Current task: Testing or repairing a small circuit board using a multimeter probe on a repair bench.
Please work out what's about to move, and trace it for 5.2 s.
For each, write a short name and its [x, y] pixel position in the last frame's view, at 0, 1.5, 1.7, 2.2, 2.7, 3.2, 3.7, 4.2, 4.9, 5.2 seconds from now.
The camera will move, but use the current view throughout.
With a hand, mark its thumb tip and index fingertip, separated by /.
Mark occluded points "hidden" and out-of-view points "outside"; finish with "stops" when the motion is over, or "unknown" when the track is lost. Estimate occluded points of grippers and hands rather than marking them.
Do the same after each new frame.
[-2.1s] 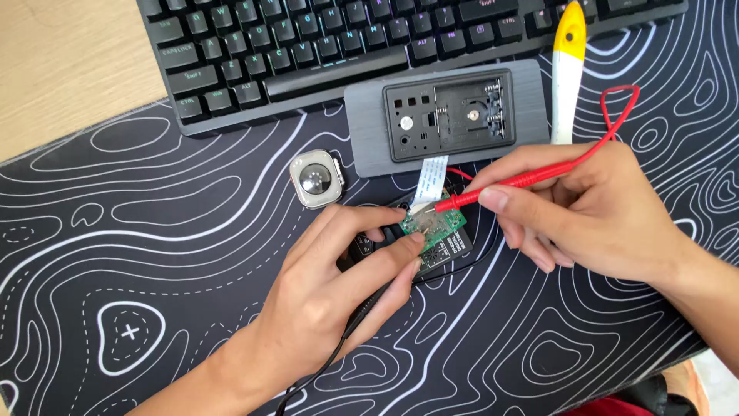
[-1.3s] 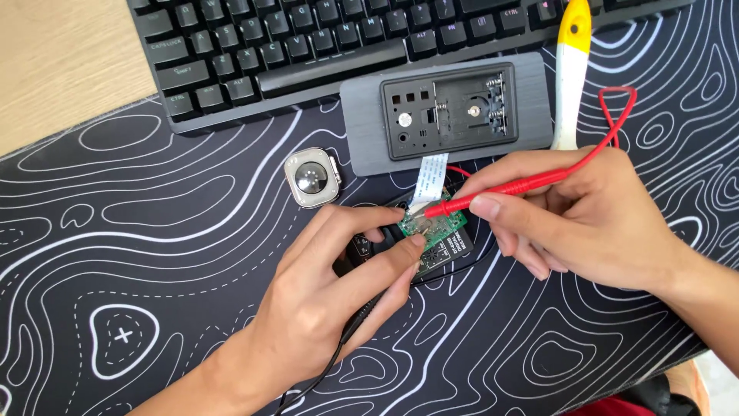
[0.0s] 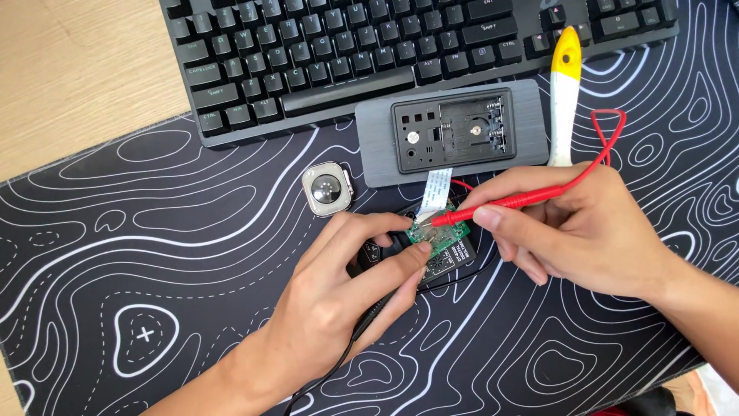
red multimeter probe: [499, 205] [512, 254] [510, 259] [510, 260] [508, 258] [509, 257] [510, 259] [510, 258] [510, 250] [509, 250]
black multimeter probe: [379, 304] [378, 298] [378, 298] [380, 299] [381, 297] [380, 299] [380, 301] [372, 282] [368, 265] [366, 264]
right hand: [482, 215]/[461, 213] [484, 258]/[469, 235] [482, 263]/[471, 241] [481, 259]/[470, 243] [482, 262]/[469, 246] [481, 259]/[468, 246] [480, 260]/[467, 247] [477, 261]/[467, 248] [480, 256]/[468, 240] [481, 254]/[467, 244]

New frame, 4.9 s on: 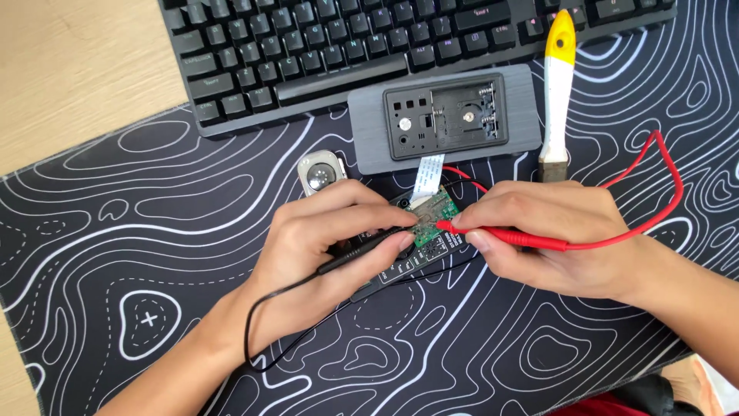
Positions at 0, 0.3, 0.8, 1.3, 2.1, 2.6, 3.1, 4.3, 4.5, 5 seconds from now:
red multimeter probe: [500, 235] [499, 234] [499, 234] [499, 234] [503, 239] [502, 253] [510, 242] [509, 234] stops
black multimeter probe: [359, 250] [357, 249] [370, 268] [376, 287] [375, 291] [377, 296] [370, 300] [384, 297] [386, 294] [367, 265]
left hand: [405, 241]/[419, 223] [406, 241]/[417, 222] [411, 251]/[419, 228] [418, 251]/[412, 235] [416, 248]/[407, 230] [420, 247]/[402, 248] [413, 248]/[398, 245] [423, 232]/[397, 257] [422, 233]/[397, 258] [407, 241]/[413, 226]

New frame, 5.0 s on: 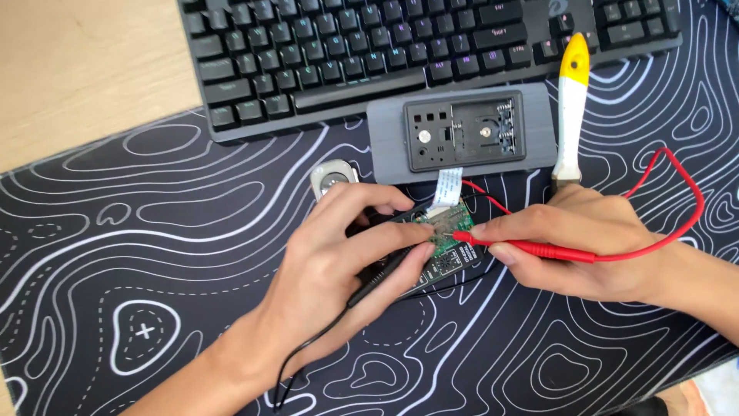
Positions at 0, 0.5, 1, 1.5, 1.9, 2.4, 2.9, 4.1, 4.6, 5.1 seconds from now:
black multimeter probe: [382, 274] [367, 263] [373, 267] [363, 266] [372, 269] [378, 266] [384, 266] [374, 273] [383, 291] [380, 285]

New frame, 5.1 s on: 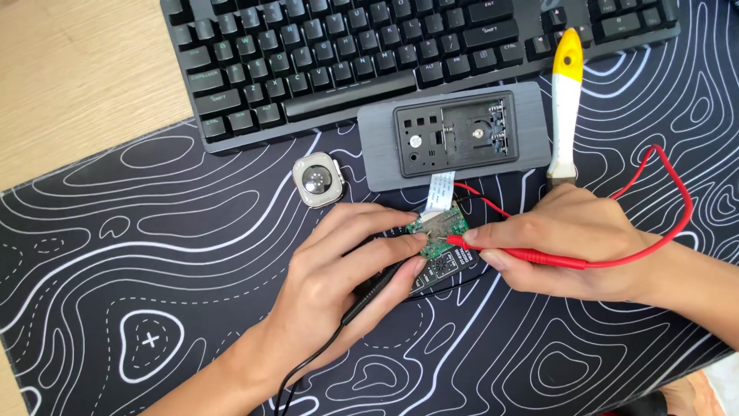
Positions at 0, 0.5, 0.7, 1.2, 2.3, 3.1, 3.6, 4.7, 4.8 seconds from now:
red multimeter probe: [515, 253] [519, 256] [532, 249] [526, 243] [516, 264] [519, 245] stops
right hand: [485, 258]/[468, 237] [488, 254]/[474, 235] [499, 248]/[487, 235] [494, 242]/[481, 228] [487, 264]/[472, 246] [487, 251]/[472, 232] stops

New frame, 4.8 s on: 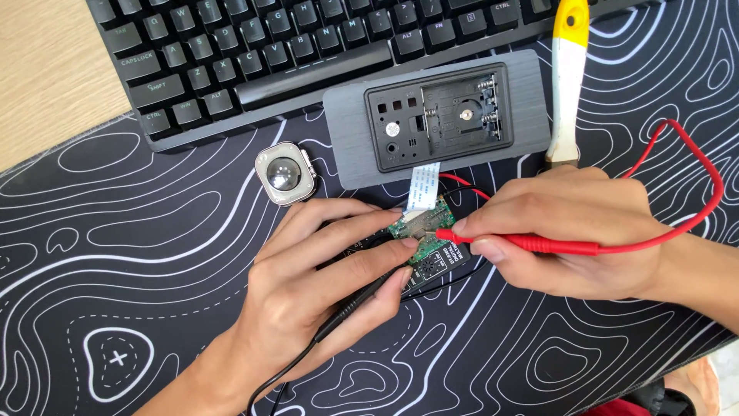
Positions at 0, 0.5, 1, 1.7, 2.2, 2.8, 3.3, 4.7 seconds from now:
red multimeter probe: [516, 242] [514, 232] [533, 228] [510, 215] [506, 214] [524, 206] [524, 205] [521, 191]
right hand: [477, 249]/[462, 228] [474, 239]/[461, 223] [496, 228]/[482, 217] [475, 222]/[456, 216] [471, 224]/[453, 215] [486, 214]/[470, 207] [489, 212]/[469, 207] [491, 198]/[469, 196]

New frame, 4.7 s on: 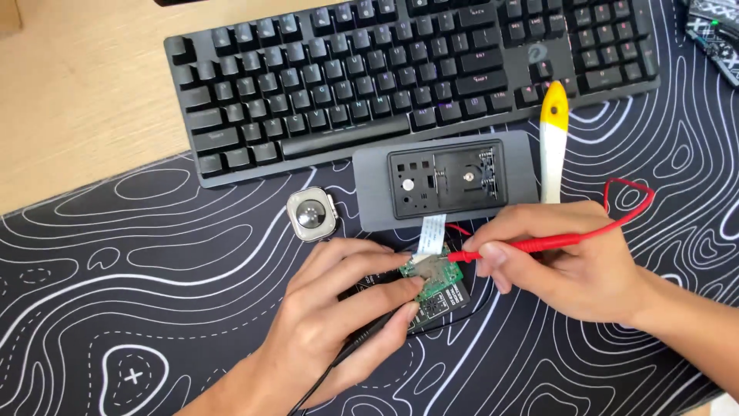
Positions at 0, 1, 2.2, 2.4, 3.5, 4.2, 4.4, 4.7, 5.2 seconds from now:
right hand: [489, 251]/[469, 248] [496, 251]/[488, 232] [525, 246]/[499, 233] [531, 252]/[496, 238] [528, 245]/[496, 236] [541, 244]/[497, 247] [542, 246]/[501, 241] [540, 249]/[499, 236] [542, 247]/[501, 234]

